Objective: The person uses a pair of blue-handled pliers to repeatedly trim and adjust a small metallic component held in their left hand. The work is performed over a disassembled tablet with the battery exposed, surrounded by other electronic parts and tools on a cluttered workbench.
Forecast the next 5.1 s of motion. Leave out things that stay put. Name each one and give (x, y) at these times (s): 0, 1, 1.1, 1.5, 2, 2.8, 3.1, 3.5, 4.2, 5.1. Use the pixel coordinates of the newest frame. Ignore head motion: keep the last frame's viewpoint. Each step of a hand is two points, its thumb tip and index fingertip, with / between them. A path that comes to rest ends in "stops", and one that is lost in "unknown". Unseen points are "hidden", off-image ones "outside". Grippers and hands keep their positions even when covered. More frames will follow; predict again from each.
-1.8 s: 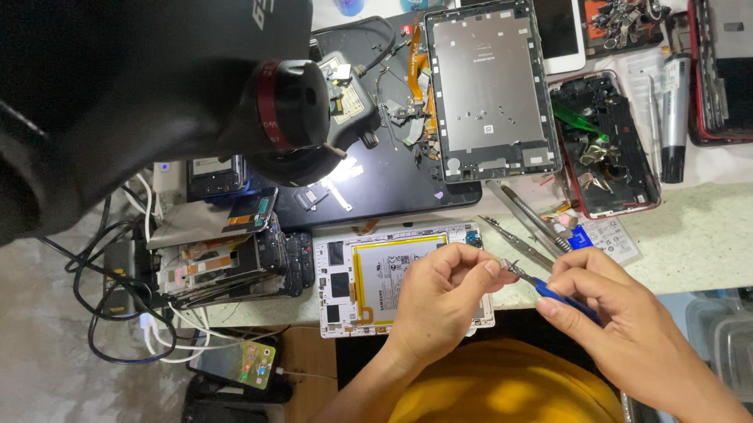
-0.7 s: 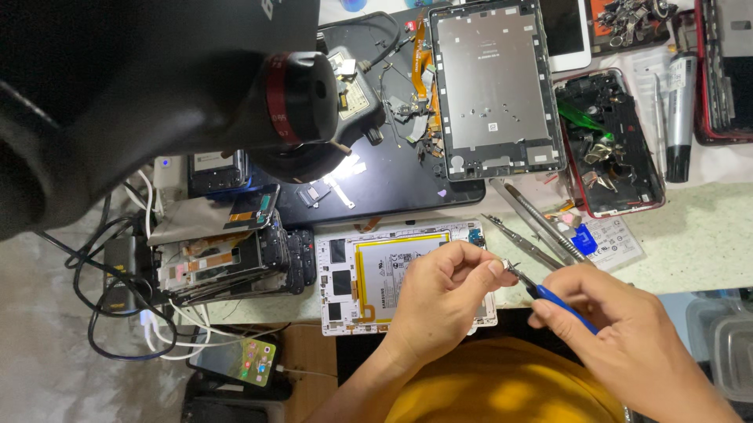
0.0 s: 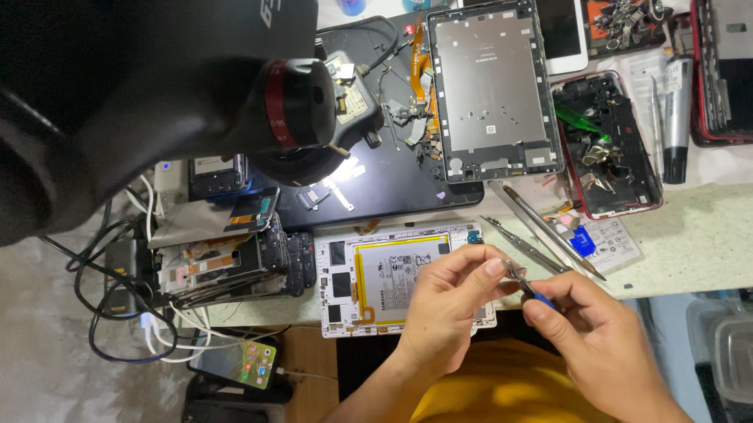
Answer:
blue-handled pliers: (540, 301) (540, 298) (541, 297) (547, 298) (550, 301) (551, 289) (561, 293) (560, 288) (552, 289) (536, 299)
small metal component: (511, 269) (521, 263) (522, 262) (531, 262) (536, 262) (534, 251) (531, 256) (523, 255) (515, 255) (516, 260)
left hand: (498, 263)/(510, 267) (504, 259)/(524, 255) (505, 258)/(524, 259) (510, 257)/(531, 267) (516, 254)/(537, 261) (521, 252)/(530, 258) (513, 252)/(518, 256) (506, 254)/(516, 254) (502, 262)/(515, 247) (494, 251)/(525, 273)
right hand: (535, 309)/(531, 297) (545, 302)/(539, 309) (546, 302)/(540, 309) (558, 303)/(546, 309) (568, 298)/(531, 289) (553, 294)/(548, 295) (547, 304)/(558, 276) (544, 299)/(576, 276) (541, 299)/(564, 278) (551, 298)/(528, 288)

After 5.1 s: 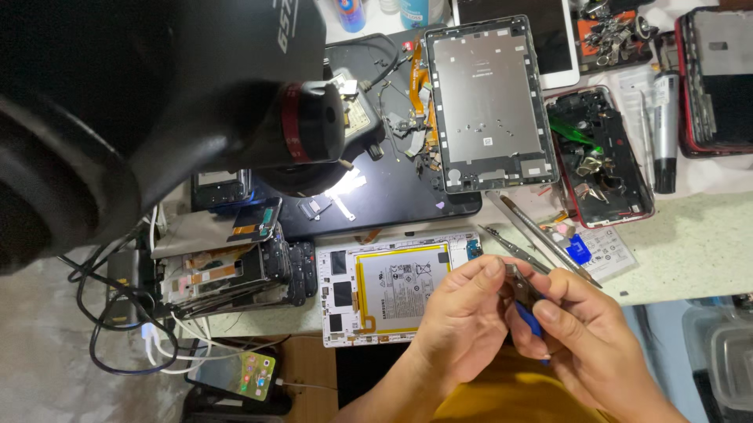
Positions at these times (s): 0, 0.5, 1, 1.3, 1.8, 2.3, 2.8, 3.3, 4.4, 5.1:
blue-handled pliers: (531, 307) (534, 304) (541, 283) (541, 286) (543, 286) (542, 289) (536, 290) (528, 300) (529, 302) (535, 308)
small metal component: (511, 269) (514, 258) (504, 256) (507, 253) (510, 252) (509, 253) (509, 256) (506, 264) (502, 263) (511, 274)
left hand: (489, 260)/(519, 282) (497, 254)/(521, 257) (488, 255)/(496, 250) (492, 255)/(499, 247) (492, 255)/(498, 248) (497, 258)/(503, 253) (498, 260)/(504, 257) (494, 266)/(501, 267) (494, 266)/(499, 267) (501, 272)/(504, 272)
right hand: (545, 306)/(522, 296) (553, 297)/(517, 277) (537, 300)/(559, 302) (547, 297)/(533, 295) (544, 302)/(534, 295) (542, 304)/(538, 300) (542, 302)/(530, 300) (545, 306)/(523, 301) (535, 316)/(522, 310) (530, 317)/(530, 310)

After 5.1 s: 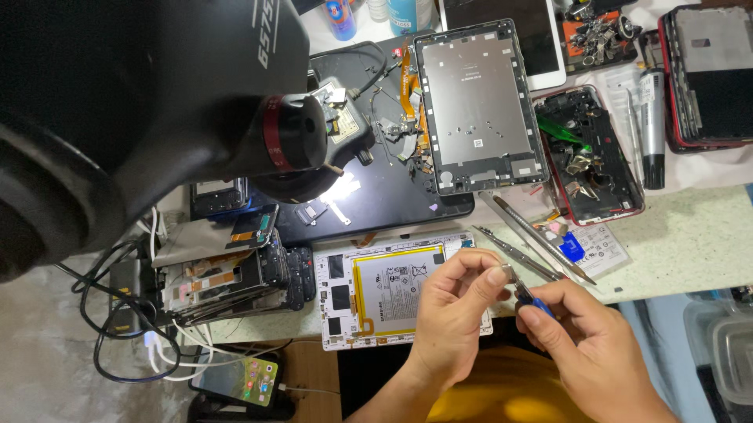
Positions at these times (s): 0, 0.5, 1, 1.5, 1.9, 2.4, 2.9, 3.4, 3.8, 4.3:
left hand: (499, 270)/(501, 270) (497, 274)/(515, 278) (493, 266)/(499, 261) (490, 270)/(503, 271) (487, 268)/(499, 272) (487, 267)/(501, 265) (488, 270)/(501, 271) (485, 263)/(493, 261) (490, 272)/(498, 269) (501, 276)/(503, 274)
right hand: (529, 315)/(529, 308) (531, 318)/(531, 319) (520, 309)/(519, 299) (527, 321)/(535, 325) (521, 312)/(535, 293) (522, 311)/(514, 309) (526, 315)/(524, 316) (521, 311)/(533, 313) (538, 321)/(564, 320) (539, 316)/(553, 300)

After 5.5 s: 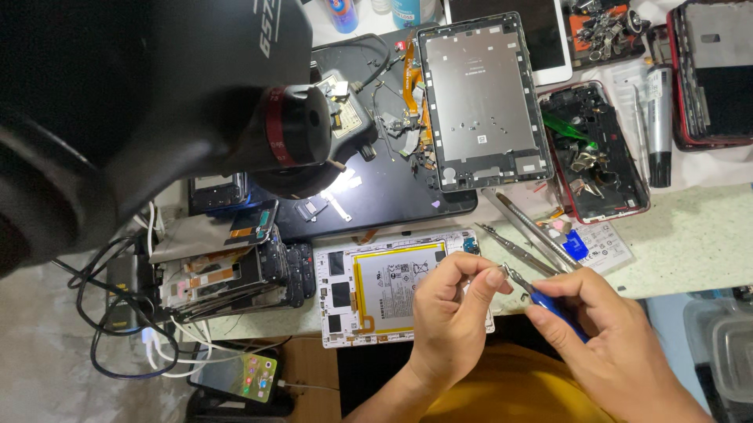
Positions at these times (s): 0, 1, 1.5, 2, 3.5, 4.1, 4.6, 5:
left hand: (494, 273)/(498, 279) (499, 268)/(507, 272) (494, 270)/(501, 264) (495, 273)/(500, 266) (492, 260)/(506, 267) (493, 254)/(510, 262) (493, 263)/(500, 268) (497, 271)/(504, 276)
right hand: (536, 315)/(541, 292) (536, 313)/(536, 301) (540, 309)/(562, 309) (534, 316)/(558, 314) (549, 313)/(545, 311) (553, 300)/(533, 301) (543, 316)/(541, 299) (552, 322)/(546, 299)

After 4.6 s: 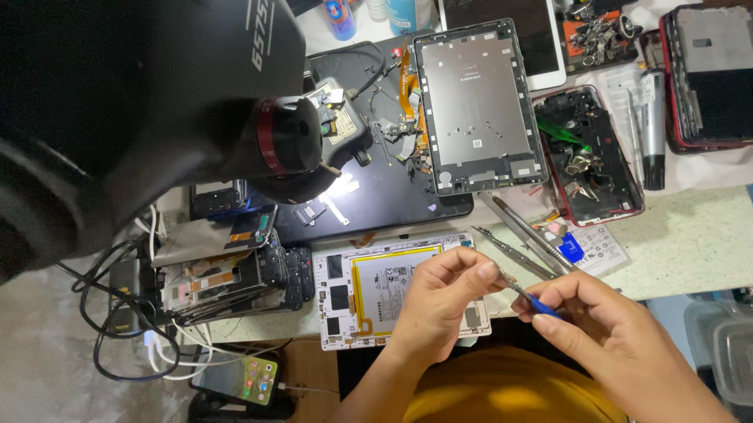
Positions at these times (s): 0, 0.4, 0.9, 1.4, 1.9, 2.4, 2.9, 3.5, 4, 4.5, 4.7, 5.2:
small metal component: (501, 273) (507, 280) (502, 281) (504, 279) (507, 273) (494, 274) (486, 270) (493, 275) (490, 275) (490, 275) (487, 273) (497, 272)
left hand: (488, 267)/(495, 272) (491, 275)/(498, 280) (482, 274)/(499, 281) (484, 270)/(516, 286) (488, 273)/(508, 281) (479, 265)/(484, 265) (475, 266)/(479, 269) (482, 274)/(483, 278) (479, 270)/(480, 276) (479, 277)/(485, 272) (477, 277)/(481, 273) (489, 275)/(492, 273)
right hand: (539, 320)/(537, 303) (548, 326)/(542, 303) (537, 329)/(532, 313) (541, 322)/(544, 329) (536, 312)/(537, 306) (541, 323)/(560, 288) (542, 320)/(559, 277) (536, 320)/(546, 278) (534, 325)/(532, 291) (521, 322)/(535, 293) (524, 322)/(530, 299) (534, 321)/(530, 309)

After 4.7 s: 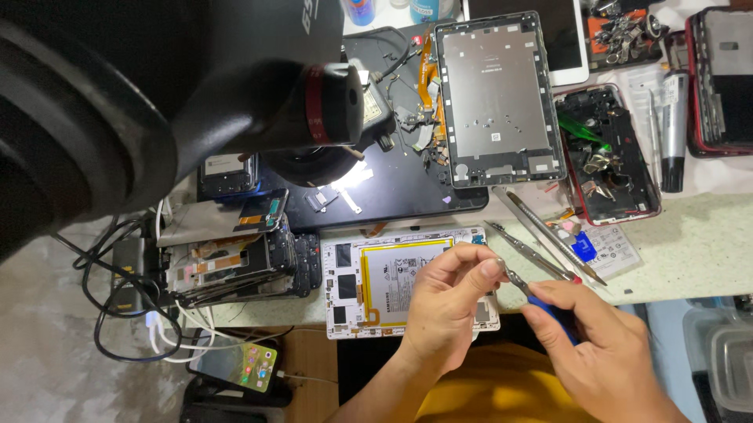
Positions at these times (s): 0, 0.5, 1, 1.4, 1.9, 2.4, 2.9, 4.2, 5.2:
small metal component: (502, 263) (511, 263) (519, 263) (523, 260) (516, 262) (514, 263) (515, 263) (508, 249) (503, 239)
left hand: (492, 267)/(495, 263) (503, 266)/(506, 263) (502, 260)/(540, 274) (505, 258)/(538, 270) (501, 253)/(506, 256) (502, 259)/(505, 268) (502, 261)/(505, 269) (493, 250)/(521, 259) (487, 242)/(520, 257)
right hand: (535, 313)/(542, 292) (543, 314)/(539, 302) (549, 309)/(546, 311) (550, 310)/(549, 284) (541, 309)/(546, 293) (543, 309)/(566, 308) (537, 308)/(548, 278) (547, 294)/(541, 307) (547, 293)/(521, 274)

